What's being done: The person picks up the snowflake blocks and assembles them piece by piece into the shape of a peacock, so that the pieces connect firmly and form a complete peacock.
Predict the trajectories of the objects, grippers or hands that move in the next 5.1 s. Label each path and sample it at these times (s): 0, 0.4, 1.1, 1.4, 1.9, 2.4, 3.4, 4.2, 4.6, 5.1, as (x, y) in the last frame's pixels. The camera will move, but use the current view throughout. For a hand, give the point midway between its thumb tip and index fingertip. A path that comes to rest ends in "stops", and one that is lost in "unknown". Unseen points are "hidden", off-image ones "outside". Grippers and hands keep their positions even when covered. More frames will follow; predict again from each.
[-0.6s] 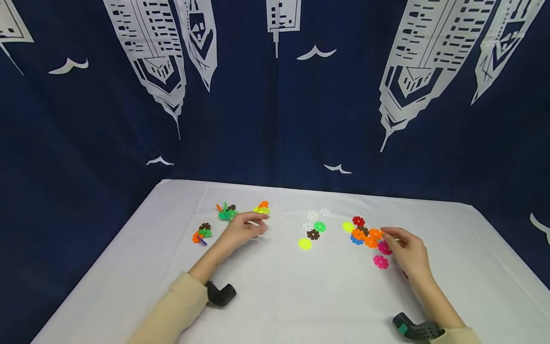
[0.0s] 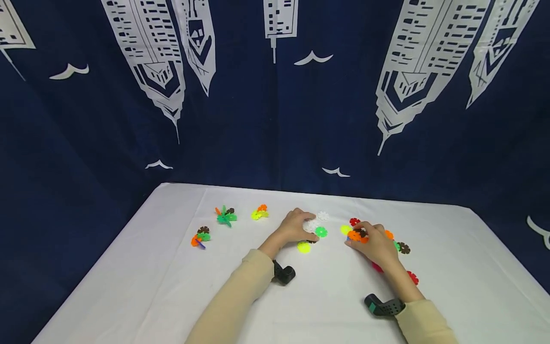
white snowflake block: (308, 227) (307, 229) (298, 234) (284, 248) (280, 281) (285, 282) (286, 275) (282, 268) stops
orange snowflake block: (355, 236) (350, 237) (347, 242) (328, 257) (306, 273) (298, 280) (297, 276) (291, 277) (289, 277) (289, 281)
brown snowflake block: (312, 240) (312, 240) (312, 240) (312, 240) (312, 240) (312, 240) (312, 240) (301, 248) (300, 248) (294, 261)
left hand: (323, 227) (320, 232) (309, 237) (296, 252) (291, 277) (293, 279) (295, 273) (290, 266) stops
right hand: (357, 235) (357, 239) (353, 244) (335, 259) (314, 276) (306, 282) (300, 280) (314, 241) (313, 249) (309, 267)

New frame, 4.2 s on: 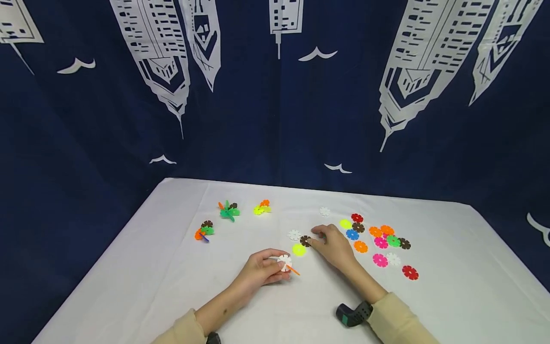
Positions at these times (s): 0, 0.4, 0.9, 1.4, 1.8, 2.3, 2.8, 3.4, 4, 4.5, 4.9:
white snowflake block: (284, 262) (284, 262) (285, 264) (284, 264) (283, 266) (278, 256) (280, 262) (284, 265) (281, 271) (253, 243) (181, 216)
orange snowflake block: (293, 270) (291, 271) (291, 275) (292, 271) (291, 274) (286, 263) (287, 272) (287, 278) (283, 285) (256, 253) (186, 224)
brown snowflake block: (305, 241) (306, 243) (300, 260) (297, 263) (294, 266) (288, 256) (291, 265) hidden hidden (262, 248) (189, 218)
yellow snowflake block: (299, 250) (299, 250) (299, 250) (299, 250) (299, 250) (293, 246) (296, 252) (294, 259) (289, 268) (261, 238) (188, 210)
left hand: (293, 260) (291, 261) (290, 262) (289, 262) (290, 265) (284, 254) (287, 259) (291, 264) (290, 271) (258, 239) (188, 214)
right hand: (316, 236) (315, 245) (312, 261) (305, 265) (299, 269) (301, 248) (304, 252) (303, 262) (295, 271) (316, 251) (373, 239)

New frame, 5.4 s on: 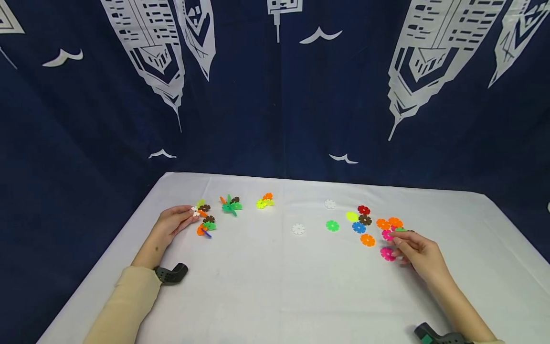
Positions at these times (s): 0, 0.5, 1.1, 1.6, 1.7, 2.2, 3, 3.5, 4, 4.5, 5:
white snowflake block: (298, 229) (298, 229) (299, 232) (291, 232) (290, 238) (287, 249) (296, 260) (298, 259) (287, 246) (294, 254) (297, 257)
green snowflake block: (400, 230) (400, 230) (396, 232) (402, 235) (404, 237) (336, 253) (306, 259) (307, 257) (297, 248) (303, 259) (305, 264)
orange snowflake block: (368, 240) (368, 240) (368, 240) (368, 240) (368, 240) (368, 240) (368, 240) (368, 240) (366, 238) (329, 243) (310, 252)
left hand: (197, 209) (222, 192) (312, 234) (304, 236) (302, 236) (293, 251) (302, 261) (302, 259) (294, 248) (299, 258) (302, 260)
right hand: (398, 237) (421, 225) (396, 232) (394, 238) (395, 238) (340, 243) (313, 263) (312, 262) (370, 238) (337, 242) (317, 254)

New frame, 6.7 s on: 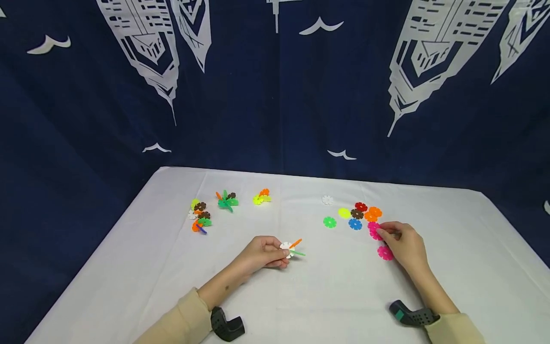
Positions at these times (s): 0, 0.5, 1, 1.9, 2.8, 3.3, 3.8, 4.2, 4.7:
white snowflake block: (286, 248) (282, 247) (295, 261) (294, 264) (257, 236) (241, 223) stops
green snowflake block: (297, 253) (294, 255) (297, 274) (297, 274) (261, 245) (247, 229) stops
orange snowflake block: (296, 244) (295, 246) (305, 268) (306, 268) (267, 237) (251, 223) stops
pink snowflake block: (376, 234) (374, 236) (309, 255) (306, 257) (266, 228) (250, 217) stops
left hand: (294, 255) (291, 251) (300, 258) (300, 259) (263, 235) (243, 220) unknown
right hand: (382, 230) (376, 230) (318, 255) (312, 260) (338, 240) (359, 243) (397, 231) (388, 247) (385, 250)

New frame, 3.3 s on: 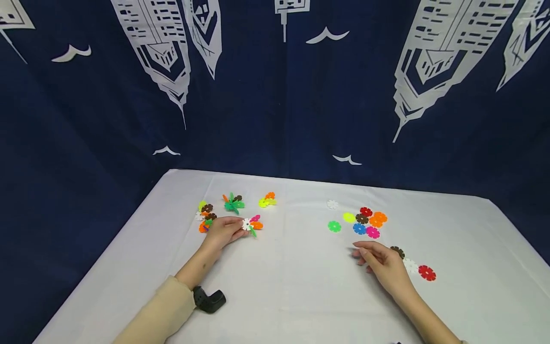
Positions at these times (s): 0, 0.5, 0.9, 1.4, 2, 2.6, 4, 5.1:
green snowflake block: (334, 226) (334, 226) (334, 226) (336, 228) (324, 226) (305, 254) (298, 271) (300, 275)
pink snowflake block: (387, 257) (387, 257) (384, 258) (380, 254) (378, 252) (373, 249) (312, 271) (310, 283)
brown snowflake block: (397, 252) (397, 252) (397, 252) (397, 252) (397, 252) (397, 252) (397, 252) (318, 270)
right hand: (363, 247) (402, 236) (393, 252) (390, 255) (386, 253) (381, 250) (323, 271) (330, 270)

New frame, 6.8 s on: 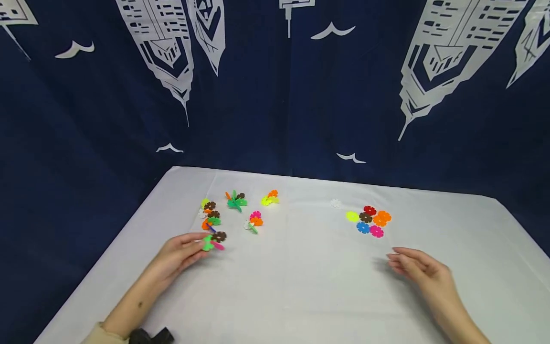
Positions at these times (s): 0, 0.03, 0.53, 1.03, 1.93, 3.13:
green snowflake block: (208, 244) (199, 241) (182, 230) stops
pink snowflake block: (218, 246) (209, 243) (193, 228) stops
brown snowflake block: (219, 236) (209, 233) (188, 223) stops
white snowflake block: (336, 203) (336, 203) (336, 203) (336, 203) (334, 205) (297, 266)
red snowflake block: (431, 272) (431, 272) (431, 272) (431, 272) (426, 270) (394, 265)
left hand: (219, 240) (211, 237) (185, 230) (226, 205) (342, 206) (304, 264)
right hand: (400, 255) (411, 256) (441, 253) (431, 261) (432, 266) (394, 259)

